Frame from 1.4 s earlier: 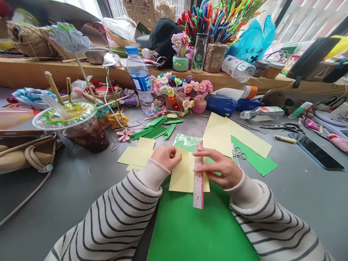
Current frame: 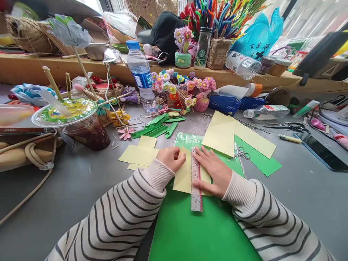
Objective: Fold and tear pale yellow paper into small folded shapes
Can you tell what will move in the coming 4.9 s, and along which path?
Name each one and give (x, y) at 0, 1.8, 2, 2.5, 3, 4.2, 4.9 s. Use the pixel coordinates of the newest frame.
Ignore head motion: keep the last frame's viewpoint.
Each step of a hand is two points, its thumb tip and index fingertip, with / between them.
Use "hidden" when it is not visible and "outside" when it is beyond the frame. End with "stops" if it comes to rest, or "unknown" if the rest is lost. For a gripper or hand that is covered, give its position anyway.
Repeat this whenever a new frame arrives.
pale yellow paper piece: (185, 173) hidden (195, 153) (200, 159) (198, 164) (193, 166) (194, 164)

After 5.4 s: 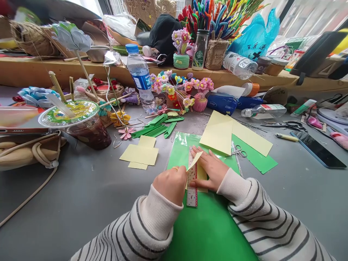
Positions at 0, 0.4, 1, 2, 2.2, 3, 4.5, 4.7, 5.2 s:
small pink patterned ruler: (192, 178) (192, 177) (192, 171) (192, 171) (194, 199) (194, 168) hidden (189, 144) (189, 144)
pale yellow paper piece: (194, 162) (184, 176) (201, 169) (190, 177) (190, 174) (211, 141) (204, 149) (199, 155) (223, 137)
pale yellow paper rectangle: hidden hidden (203, 179) (203, 179) (203, 179) (203, 179) (196, 169) (207, 171) (207, 171)
left hand: (183, 172)/(179, 181) (184, 178)/(177, 180) (180, 181)/(182, 190) (187, 190)/(183, 201) (190, 192)/(181, 201) (188, 193)/(193, 178) (186, 140)/(193, 149) (201, 163)/(197, 156) (206, 171)/(200, 155)
right hand: (189, 185)/(191, 150) (190, 185)/(190, 151) (190, 185)/(191, 151) (191, 184)/(191, 151) (192, 184)/(191, 151) (218, 143)/(216, 145) (215, 148)/(221, 153) (209, 153)/(216, 157) (230, 137)/(232, 137)

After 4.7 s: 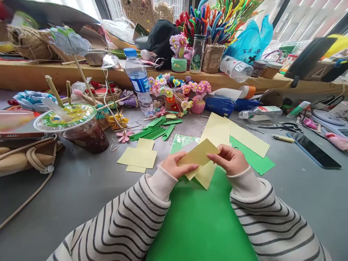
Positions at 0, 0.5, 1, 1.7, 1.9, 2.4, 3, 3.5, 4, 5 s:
pale yellow paper piece: (198, 157) (221, 139) (217, 142) (207, 151) (203, 154) (198, 155) (198, 155) (197, 153) (197, 155) (196, 156)
pale yellow paper rectangle: (206, 173) (206, 173) (223, 175) (203, 173) stops
left hand: (200, 166)/(196, 158) (205, 174)/(199, 157) (215, 172)/(211, 170) (200, 154)/(200, 160) (201, 160)/(199, 161) (198, 155)/(198, 155) (197, 158)/(193, 151) (194, 152)/(192, 152) (192, 152)/(191, 148) (194, 153)/(192, 152)
right hand: (207, 156)/(215, 159) (228, 139)/(229, 140) (225, 140)/(228, 142) (214, 148)/(218, 148) (213, 150)/(209, 145) (210, 154)/(202, 147) (209, 152)/(208, 149) (212, 152)/(208, 149) (218, 148)/(209, 143) (211, 157)/(204, 155)

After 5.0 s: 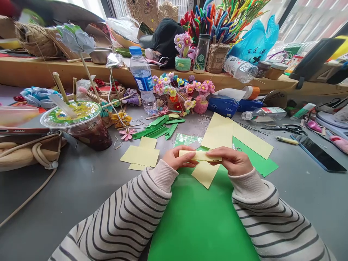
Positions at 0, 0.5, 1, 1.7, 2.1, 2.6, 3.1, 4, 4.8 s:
pale yellow paper piece: (200, 156) (200, 158) (200, 159) (205, 181) (205, 183) (206, 183) (203, 171) (201, 163) (203, 168)
left hand: (198, 152)/(195, 152) (200, 157)/(196, 154) (200, 157)/(194, 154) (207, 167)/(200, 172) (207, 167)/(202, 173) (207, 169)/(203, 173) (202, 159)/(198, 164) (197, 153)/(194, 158) (200, 163)/(199, 162)
right hand: (215, 157)/(208, 154) (211, 155)/(209, 158) (209, 157)/(208, 161) (207, 161)/(204, 164) (205, 162)/(204, 165) (204, 162)/(205, 166) (200, 167)/(203, 172) (200, 166)/(204, 171) (206, 164)/(206, 167)

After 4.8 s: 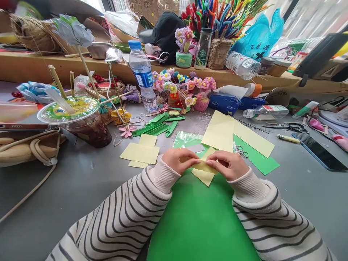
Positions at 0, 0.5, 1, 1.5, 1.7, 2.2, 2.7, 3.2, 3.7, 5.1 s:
pale yellow paper piece: (203, 165) (202, 166) (203, 166) (201, 160) (199, 158) (201, 163) (204, 158) (214, 148) (203, 159) (201, 161)
left hand: (200, 160)/(199, 160) (202, 162)/(201, 165) (201, 162)/(200, 165) (199, 156)/(197, 159) (197, 154)/(194, 157) (202, 159)/(200, 162) (199, 156)/(196, 158) (185, 141)/(183, 143) (201, 156)/(200, 161) (199, 159)/(199, 163)
right hand: (207, 161)/(206, 165) (206, 162)/(205, 164) (207, 162)/(206, 165) (214, 157)/(214, 160) (217, 153)/(215, 155) (207, 156)/(206, 162) (214, 149)/(213, 155) (225, 143)/(223, 149) (211, 152)/(209, 157) (204, 160)/(200, 160)

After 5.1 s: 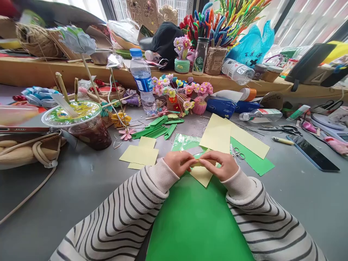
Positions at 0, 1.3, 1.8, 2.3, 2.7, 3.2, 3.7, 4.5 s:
pale yellow paper piece: (199, 162) (199, 161) (195, 155) (196, 157) (200, 157) (199, 160) (200, 172) (200, 174)
left hand: (197, 161)/(197, 165) (192, 157)/(194, 159) (190, 153)/(190, 155) (197, 164)/(197, 150) (203, 166)/(203, 157) (200, 159)/(201, 152) (203, 163)/(202, 163) (199, 155)/(198, 162)
right hand: (201, 161)/(198, 162) (207, 157)/(204, 159) (205, 158)/(205, 160) (207, 156)/(207, 162) (202, 162)/(201, 161) (208, 154)/(205, 150) (204, 157)/(202, 153) (208, 162)/(198, 155)

